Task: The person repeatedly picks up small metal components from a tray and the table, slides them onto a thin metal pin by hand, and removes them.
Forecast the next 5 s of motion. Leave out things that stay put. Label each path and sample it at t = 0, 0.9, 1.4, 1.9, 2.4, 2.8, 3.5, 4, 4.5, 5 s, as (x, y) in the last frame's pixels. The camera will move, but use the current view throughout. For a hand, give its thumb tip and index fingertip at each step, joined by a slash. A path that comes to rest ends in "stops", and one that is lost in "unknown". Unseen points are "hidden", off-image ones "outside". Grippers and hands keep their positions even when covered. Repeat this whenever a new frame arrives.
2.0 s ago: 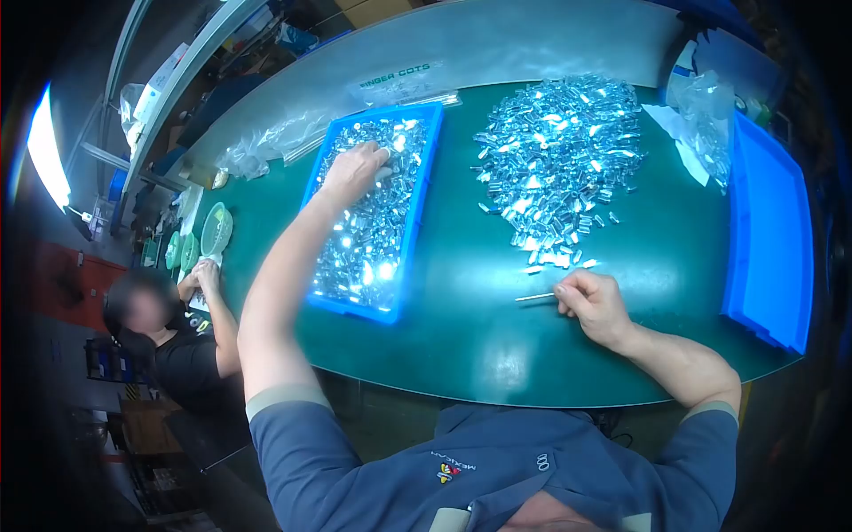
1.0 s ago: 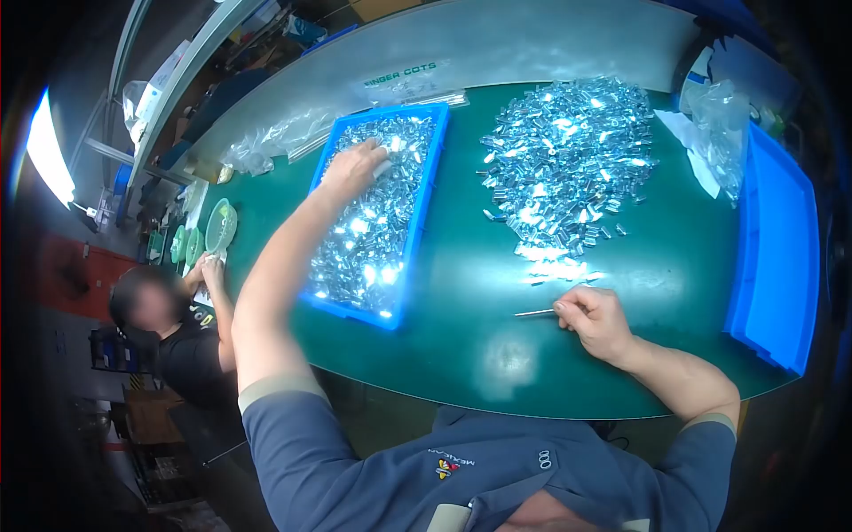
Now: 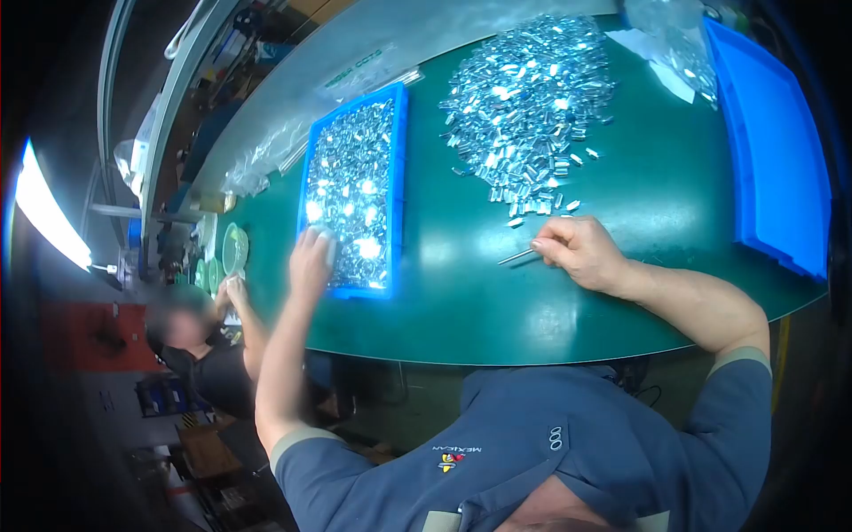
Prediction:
thin metal pin: (519, 254) (527, 257) (525, 244) (516, 255) (519, 255) (521, 240) (517, 242) (529, 224) (527, 243) (532, 244)
small shiny metal sleeve: hidden hidden hidden hidden hidden hidden hidden (506, 222) (511, 242) (513, 245)
left hand: (333, 244)/(333, 235) (477, 234)/(473, 223) (513, 257)/(506, 245) (516, 261)/(510, 248) (507, 267)/(501, 255) (455, 248)/(443, 237) (471, 191)/(465, 175) (497, 231)/(497, 219) (514, 248)/(515, 238) (521, 251)/(523, 239)
right hand: (535, 244)/(541, 251) (537, 250)/(537, 246) (536, 236)/(540, 240) (524, 250)/(536, 255) (530, 254)/(534, 253) (538, 227)/(543, 244) (534, 233)/(539, 248) (547, 217)/(547, 230) (538, 241)/(543, 253) (540, 236)/(544, 250)

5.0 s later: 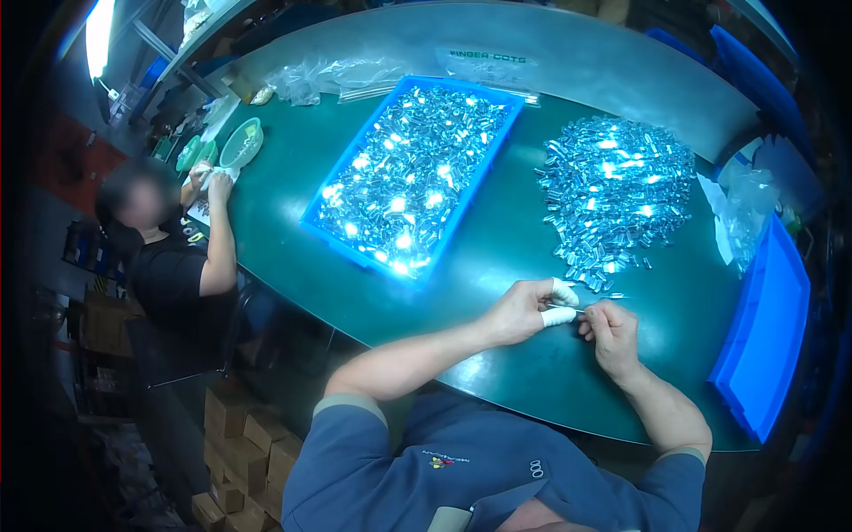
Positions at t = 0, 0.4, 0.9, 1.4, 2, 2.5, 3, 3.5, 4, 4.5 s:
left hand: (571, 314)/(573, 303) (572, 313)/(574, 306) (571, 310)/(571, 302) (571, 314)/(571, 301) (571, 314)/(572, 302) (574, 325)/(579, 305) (574, 328)/(577, 309) (509, 227)/(507, 209) (555, 261)/(560, 246) (549, 279)/(554, 260)
right hand: (588, 308)/(582, 321) (590, 308)/(585, 316) (586, 310)/(584, 308) (588, 306)/(582, 317) (587, 307)/(582, 318) (576, 322)/(575, 315) stops

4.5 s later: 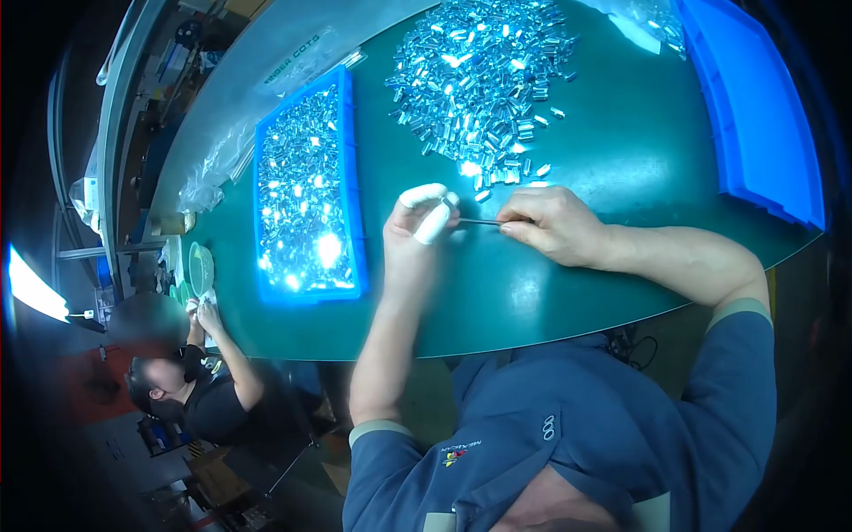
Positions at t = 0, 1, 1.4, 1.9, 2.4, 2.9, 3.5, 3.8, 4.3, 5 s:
thin metal pin: (482, 222) (493, 221) (498, 224) (501, 215) (504, 218) (499, 218) (492, 208) (494, 273) (490, 255) (489, 244)
small shiny metal sleeve: (446, 202) (459, 221) (473, 227) (470, 226) (475, 228) (471, 231) hidden hidden hidden hidden
bunch of small metal sleeves: hidden hidden hidden hidden hidden hidden (487, 178) (483, 160) (423, 175) (431, 188)
left hand: (445, 210)/(439, 189) (471, 224)/(466, 214) (488, 231)/(484, 222) (483, 228)/(478, 220) (488, 234)/(485, 223) (485, 237)/(479, 224) (302, 208)/(281, 202) (530, 208)/(539, 176) (470, 194)/(459, 183) (482, 223)/(479, 209)
right hand: (507, 232)/(507, 224) (509, 219)/(502, 220) (510, 219)/(501, 223) (511, 214)/(508, 218) (510, 213)/(519, 225) (511, 210)/(519, 227) (514, 198)/(524, 220) (513, 267)/(526, 271) (512, 248)/(525, 255) (514, 242)/(521, 239)

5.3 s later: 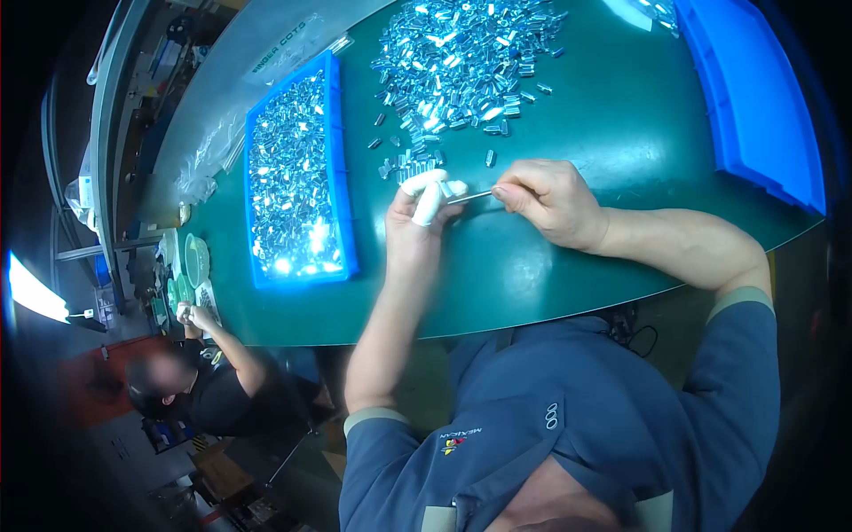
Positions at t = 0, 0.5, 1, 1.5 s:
small shiny metal sleeve: (443, 189) (468, 198) (438, 195) hidden
left hand: (433, 187)/(438, 171) (461, 205)/(456, 193) (434, 201)/(427, 189) (371, 149)/(366, 133)

